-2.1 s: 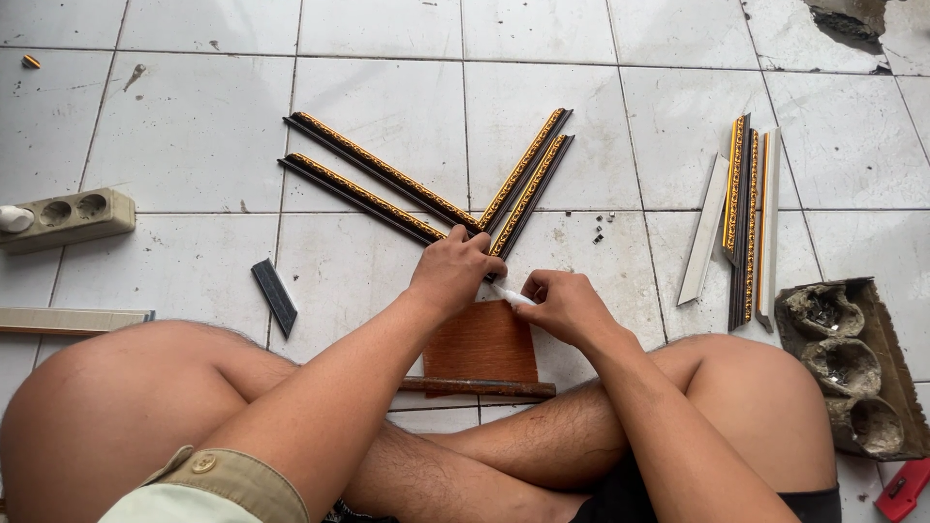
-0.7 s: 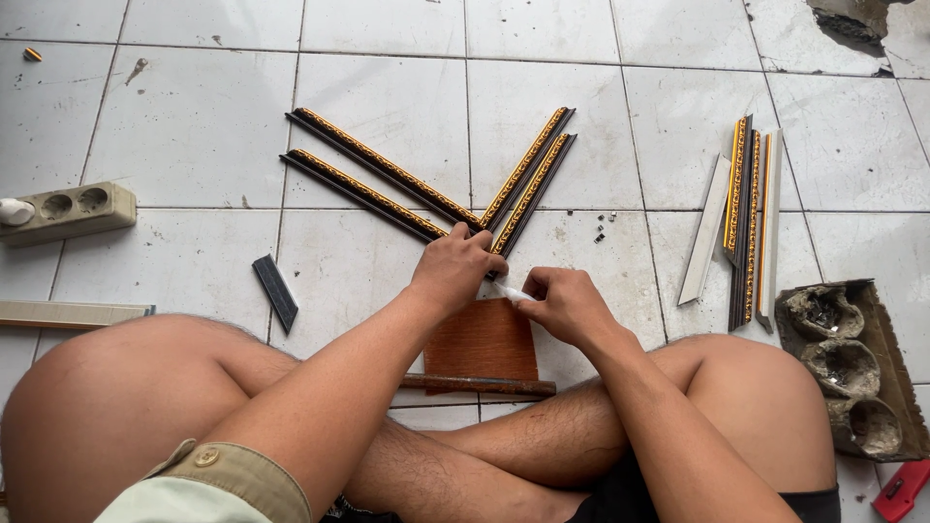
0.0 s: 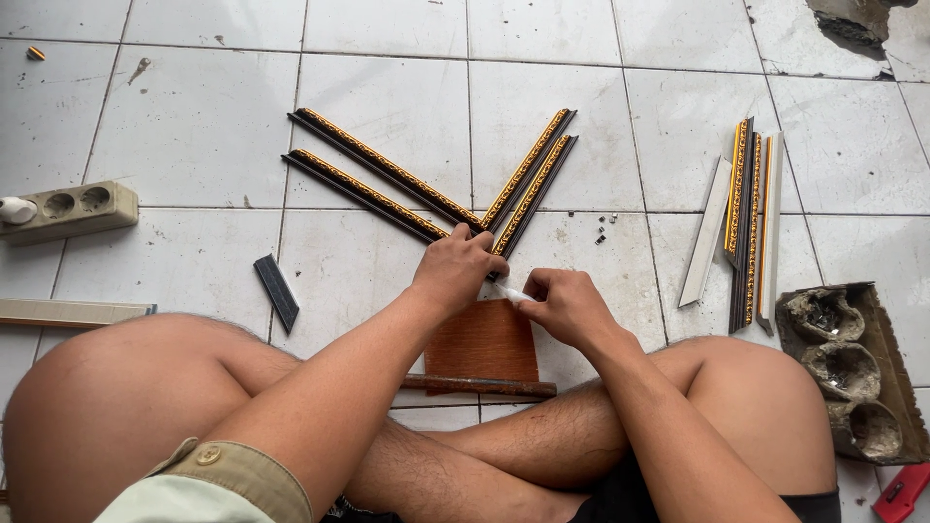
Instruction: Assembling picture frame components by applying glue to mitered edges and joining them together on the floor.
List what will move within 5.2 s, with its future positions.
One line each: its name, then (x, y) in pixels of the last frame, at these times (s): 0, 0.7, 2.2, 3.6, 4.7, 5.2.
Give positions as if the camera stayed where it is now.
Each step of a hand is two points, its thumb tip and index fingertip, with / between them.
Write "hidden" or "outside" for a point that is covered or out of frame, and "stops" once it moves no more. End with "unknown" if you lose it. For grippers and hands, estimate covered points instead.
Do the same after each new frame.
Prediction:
small white glue bottle: (516, 296) (559, 276) (564, 261) stops
left hand: (476, 261)/(498, 271) (478, 260)/(501, 270) (475, 258)/(496, 270) (476, 259)/(492, 271) (474, 259)/(504, 234) (484, 252)/(510, 230)
right hand: (524, 306)/(531, 305) (556, 290)/(563, 278) (593, 240)/(567, 263) (589, 246)/(564, 259) (534, 267)/(528, 265) (489, 299)/(481, 296)

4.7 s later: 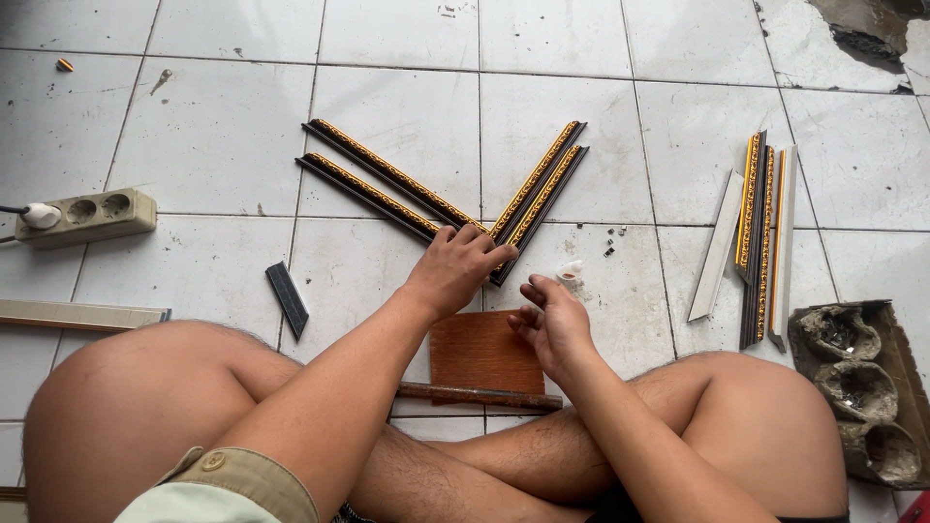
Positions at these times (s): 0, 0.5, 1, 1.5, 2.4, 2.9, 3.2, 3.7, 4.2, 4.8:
black and gold L-shaped frame half: (500, 270) (508, 263) (511, 265) (509, 278) (502, 280) (518, 281) (518, 276) (515, 273) (516, 270) (512, 264)
left hand: (481, 272)/(511, 248) (491, 266)/(516, 243) (494, 267)/(517, 245) (521, 275)/(524, 238) (472, 260)/(467, 245) (494, 262)/(487, 227) (495, 254)/(488, 223) (497, 252)/(490, 215) (499, 253)/(486, 207) (522, 285)/(514, 197)
right hand: (540, 281)/(534, 279) (495, 313)/(487, 310) (526, 293)/(518, 265) (522, 277)/(515, 273) (516, 281)/(514, 281) (540, 263)/(521, 257) (542, 258)/(520, 251) (534, 263)/(520, 249) (534, 262)/(525, 248) (525, 270)/(522, 247)

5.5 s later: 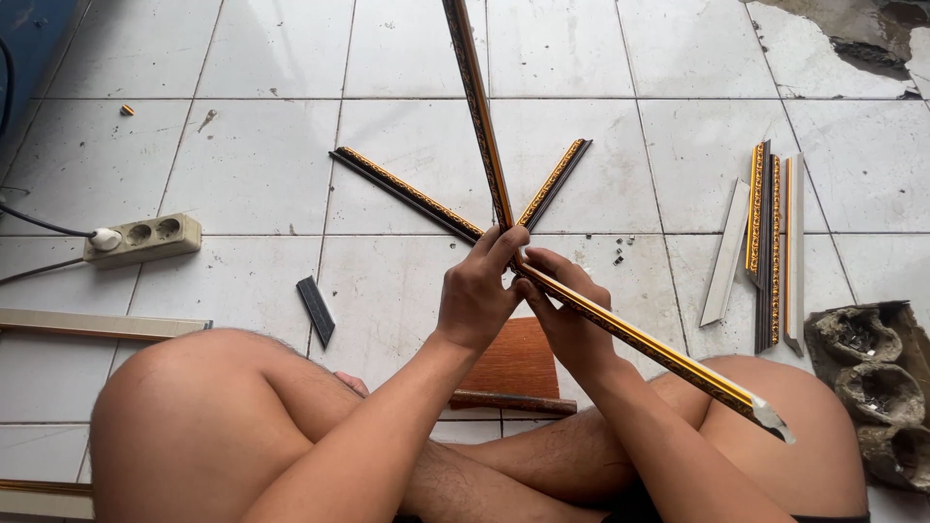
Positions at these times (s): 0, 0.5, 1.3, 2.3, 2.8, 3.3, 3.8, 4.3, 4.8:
black and gold L-shaped frame half: (517, 263) (517, 265) (518, 266) (515, 276) (525, 277) (528, 283) stops
left hand: (519, 274)/(530, 236) (515, 276)/(528, 240) (514, 277)/(525, 246) (512, 280)/(523, 257) (517, 278)/(533, 257) (519, 282)/(538, 261) stops
right hand: (519, 278)/(528, 246) (519, 281)/(526, 253) (517, 283)/(518, 259) (582, 297)/(582, 264) (574, 295)/(579, 294) (572, 297)/(566, 293) (566, 295)/(570, 301) (569, 296)/(583, 314) (569, 295)/(587, 316)

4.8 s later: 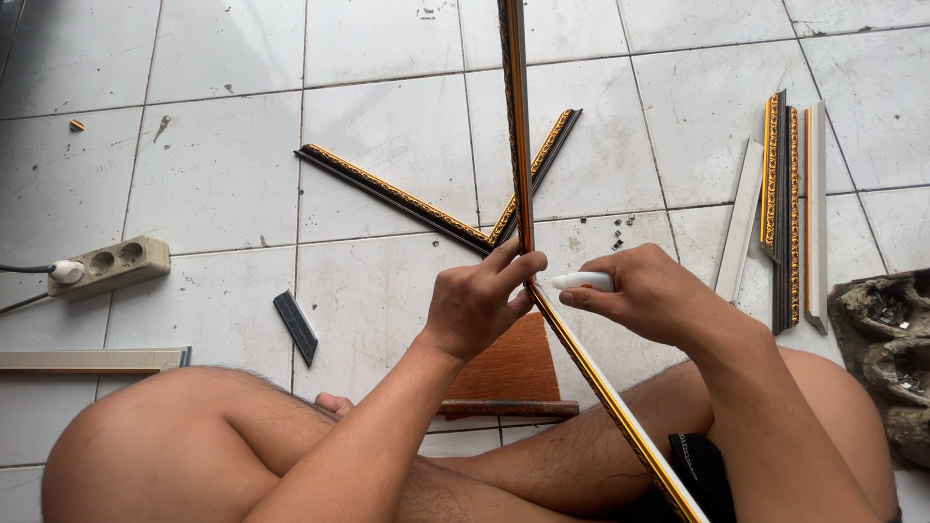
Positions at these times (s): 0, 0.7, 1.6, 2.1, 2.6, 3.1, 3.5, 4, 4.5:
black and gold L-shaped frame half: (532, 283) (526, 278) (510, 272) (526, 283) (549, 299) (540, 297) stops
small white glue bottle: (584, 280) (583, 257) hidden hidden hidden hidden hidden hidden hidden
left hand: (524, 280)/(539, 263) (522, 278)/(537, 255) (513, 277)/(517, 229) (517, 241)/(496, 213) (534, 268)/(522, 268) (528, 265)/(516, 272) (528, 264)/(513, 269) stops
right hand: (572, 296)/(595, 318) (578, 274)/(573, 253) (533, 287)/(524, 264) (572, 272)/(555, 258) (580, 256)/(564, 253) (574, 261)/(562, 259) stops

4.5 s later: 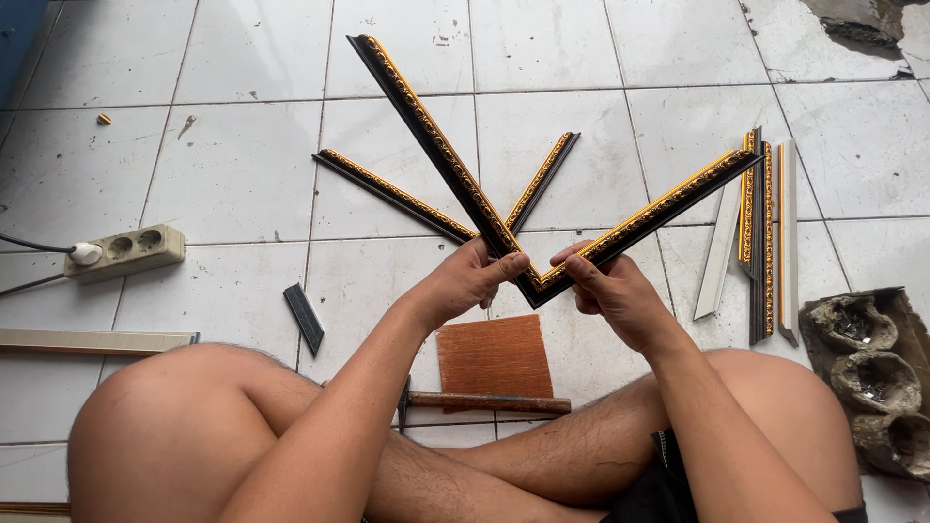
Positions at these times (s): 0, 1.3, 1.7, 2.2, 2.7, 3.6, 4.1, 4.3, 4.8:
black and gold L-shaped frame half: (535, 291) (537, 288) (536, 288) (532, 282) (504, 243) (495, 276) stops
left hand: (529, 257)/(513, 266) (531, 254)/(514, 267) (529, 254)/(513, 266) (507, 248)/(514, 237) (512, 252)/(506, 232) (475, 260)/(446, 266) stops
right hand: (569, 260)/(557, 261) (569, 257)/(557, 259) (568, 256)/(556, 257) (554, 244)/(547, 247) (562, 241)/(557, 223) (528, 299)/(533, 295) (519, 296)/(527, 297) stops

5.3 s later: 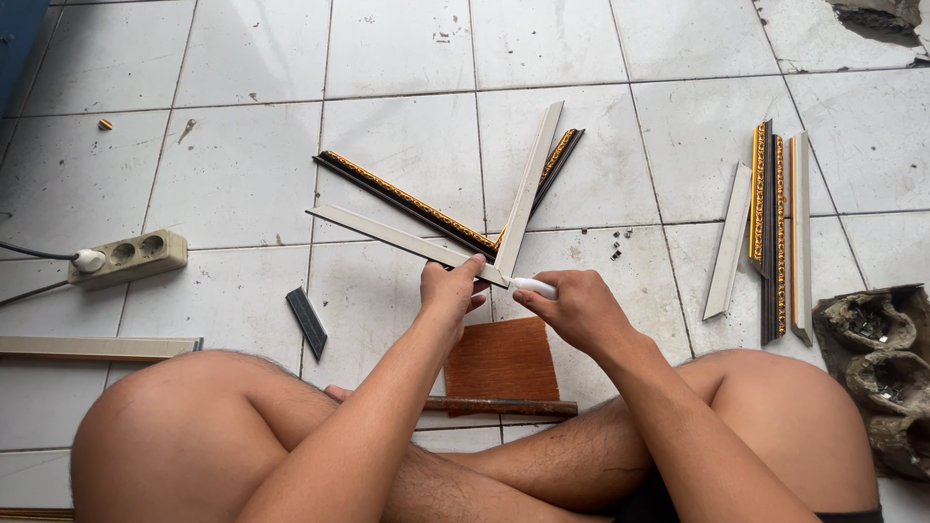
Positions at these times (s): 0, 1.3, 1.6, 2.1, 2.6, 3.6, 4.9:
small white glue bottle: (535, 288) (605, 286) hidden hidden hidden (592, 281) (592, 281)
left hand: (478, 262)/(449, 270) (474, 255)/(451, 261) (484, 258)/(458, 260) (486, 262)/(463, 270) (483, 259)/(461, 268) (481, 263)/(447, 269) (484, 248)/(474, 262)
right hand: (521, 295)/(526, 295) (599, 293)/(596, 271) (532, 287)/(534, 265) (522, 278)/(522, 260) (526, 284)/(525, 266) (583, 284)/(581, 266) (543, 261)/(526, 294)

